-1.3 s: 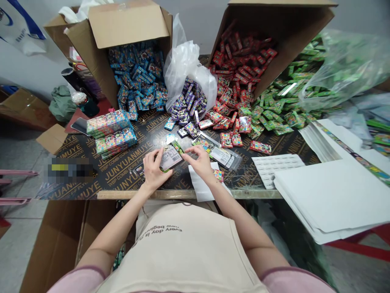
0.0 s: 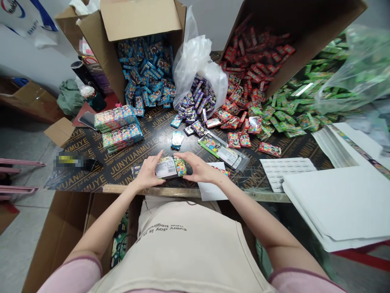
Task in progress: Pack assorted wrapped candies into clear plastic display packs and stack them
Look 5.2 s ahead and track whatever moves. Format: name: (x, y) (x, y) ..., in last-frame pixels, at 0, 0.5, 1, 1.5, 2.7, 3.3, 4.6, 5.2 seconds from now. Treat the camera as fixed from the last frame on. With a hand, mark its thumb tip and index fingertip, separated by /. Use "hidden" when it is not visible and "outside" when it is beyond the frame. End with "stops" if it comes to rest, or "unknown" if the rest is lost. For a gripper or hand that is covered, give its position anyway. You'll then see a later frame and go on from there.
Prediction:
clear display pack with printed card: (157, 168) (161, 165) (170, 170) (185, 167) (189, 167) (184, 164) (191, 153) (191, 153)
green wrapped candy: (180, 166) (188, 161) (186, 167) hidden hidden hidden hidden hidden
white label backing sheet: (213, 186) (213, 186) (213, 186) (213, 186) (213, 186) (213, 186) (223, 177) (209, 153)
left hand: (163, 178)/(163, 150) (166, 175)/(164, 144) (169, 179)/(170, 149) (179, 156)/(178, 152) (186, 149)/(183, 149) (180, 145)/(182, 146) (216, 175)/(211, 168) (206, 154)/(199, 149)
right hand: (183, 176)/(173, 155) (193, 171)/(182, 147) (190, 175)/(178, 154) (192, 140)/(189, 140) (193, 148)/(194, 149) (217, 149)/(215, 145) (224, 165)/(222, 167) (210, 163)/(211, 153)

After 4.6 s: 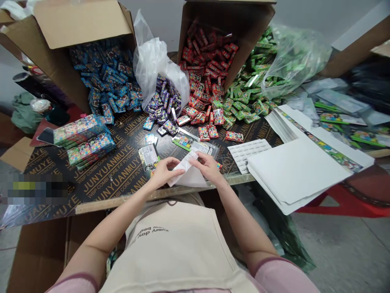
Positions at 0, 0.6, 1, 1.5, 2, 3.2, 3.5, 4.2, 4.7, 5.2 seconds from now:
clear display pack with printed card: (150, 159) (150, 159) (150, 159) (150, 159) (150, 159) (150, 159) (148, 169) (127, 175) (94, 184) (110, 182)
white label backing sheet: (188, 172) (170, 152) (177, 168) (178, 173) (172, 178) (193, 174) (181, 176) stops
red wrapped candy: (218, 167) (218, 167) (218, 167) (218, 167) (218, 167) (209, 151) (196, 159) hidden hidden (192, 160)
left hand: (184, 171)/(181, 165) (171, 153)/(166, 149) (174, 167)/(172, 169) (173, 168)/(172, 170) (171, 167)/(167, 171) (185, 159)/(184, 161) (164, 149)/(160, 140) (149, 152)/(149, 152) (151, 157)/(154, 154) (156, 154)/(153, 148)
right hand: (189, 160)/(190, 162) (177, 160)/(177, 151) (181, 165)/(179, 162) (183, 163)/(184, 167) (187, 164)/(182, 164) (207, 159)/(226, 142) (193, 161)/(204, 144) (160, 136)/(167, 114) (147, 148)/(153, 123) (150, 147)/(162, 123)

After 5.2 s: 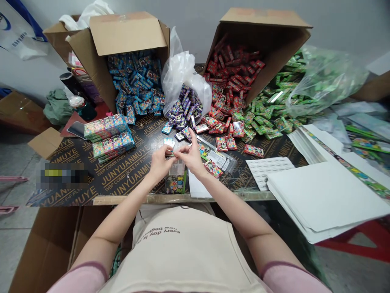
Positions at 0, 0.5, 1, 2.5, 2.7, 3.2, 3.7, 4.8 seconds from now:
clear display pack with printed card: (176, 175) (170, 142) (168, 170) (164, 176) (163, 176) (166, 174) (109, 143) (113, 142)
clear display pack with printed card: (213, 155) (213, 155) (213, 155) (213, 155) (213, 155) (213, 155) (202, 150) (176, 168)
left hand: (178, 157)/(176, 152) (149, 148)/(145, 147) (170, 159)/(171, 152) (169, 163)/(167, 164) (169, 164)/(168, 164) (169, 172)/(168, 167) (124, 147)/(125, 138) (174, 168)/(183, 168)
right hand: (174, 150)/(187, 129) (196, 146)/(196, 140) (172, 162)/(178, 141) (166, 159)/(170, 162) (167, 159)/(170, 161) (178, 151)/(177, 149) (200, 154)/(203, 147) (178, 156)/(180, 144)

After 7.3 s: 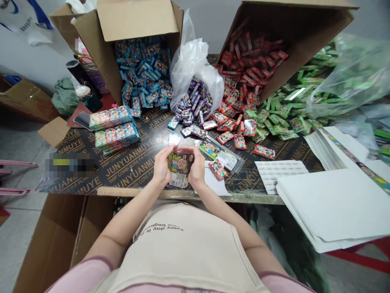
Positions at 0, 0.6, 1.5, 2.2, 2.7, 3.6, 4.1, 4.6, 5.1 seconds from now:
clear display pack with printed card: (180, 167) (182, 173) (167, 170) (146, 169) (148, 170) (153, 169) (153, 171) (155, 172) (154, 168)
blue wrapped candy: (174, 140) (174, 140) (174, 140) (166, 158) (172, 169) (177, 168) (177, 172) (176, 171) hidden
left hand: (173, 146)/(176, 146) (183, 160)/(182, 157) (163, 158)/(162, 141) (160, 161)/(159, 156) (171, 159)/(170, 164) (165, 179)/(166, 153) (165, 183)/(167, 156) (166, 182)/(162, 154) (167, 176)/(165, 151)
right hand: (196, 146)/(180, 148) (190, 159)/(189, 157) (168, 162)/(160, 148) (169, 148)/(165, 160) (173, 178)/(170, 157) (177, 177)/(174, 155) (177, 182)/(172, 162) (176, 183)/(174, 160) (195, 137)/(202, 122)

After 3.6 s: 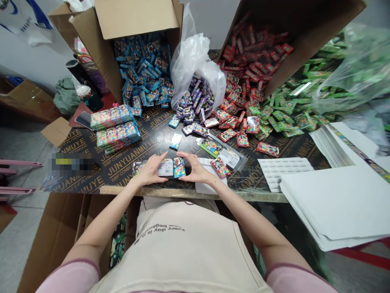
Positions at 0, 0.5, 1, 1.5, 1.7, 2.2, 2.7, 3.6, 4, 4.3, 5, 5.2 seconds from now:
purple wrapped candy: (201, 130) (201, 130) (201, 130) (201, 129) (193, 131) (177, 156) (179, 158) (185, 161) (182, 165) (181, 163) hidden hidden
red wrapped candy: (227, 135) (227, 135) (227, 135) (227, 135) (227, 135) (227, 135) (227, 135) (227, 135) (227, 135) (227, 135) (205, 145) (188, 157)
left hand: (167, 179)/(168, 152) (166, 182)/(169, 155) (168, 181)/(164, 153) (168, 175)/(166, 150) (170, 171)/(167, 154) (177, 160)/(174, 160) (176, 157)/(182, 163) (165, 176)/(164, 151) (166, 177)/(168, 150) (168, 174)/(166, 147) (182, 163)/(180, 155) (186, 159)/(185, 162)
right hand: (179, 177)/(176, 155) (179, 181)/(174, 162) (178, 183)/(176, 159) (197, 136)/(203, 120) (198, 138)/(196, 124) (178, 172)/(184, 141) (178, 173)/(189, 138) (184, 170)/(185, 151) (180, 179)/(181, 151) (188, 160)/(190, 143) (209, 138)/(206, 132) (193, 155)/(188, 144)

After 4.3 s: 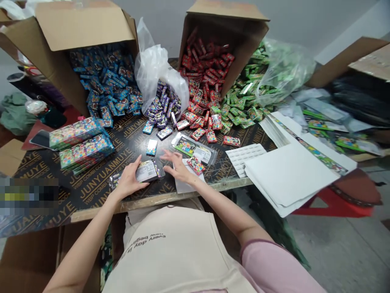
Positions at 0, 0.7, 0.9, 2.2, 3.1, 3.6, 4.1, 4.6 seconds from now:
clear display pack with printed card: (136, 175) (134, 180) (130, 182) (135, 177) (135, 178) (136, 180) (136, 182) (139, 181)
red wrapped candy: (199, 133) (176, 147) (161, 162) (164, 168) (162, 165) (163, 167) (162, 169) (161, 173)
left hand: (146, 182)/(140, 155) (156, 169)/(155, 161) (158, 164)/(159, 167) (147, 184)/(142, 157) (146, 185)/(140, 156) (148, 188)/(141, 159) (148, 190)/(139, 160) (151, 190)/(139, 157)
right hand: (163, 165)/(162, 147) (178, 140)/(175, 135) (164, 159)/(159, 149) (164, 177)/(162, 159) (160, 178)/(158, 158) (160, 179)/(157, 163) (158, 182)/(154, 164) (163, 186)/(162, 159)

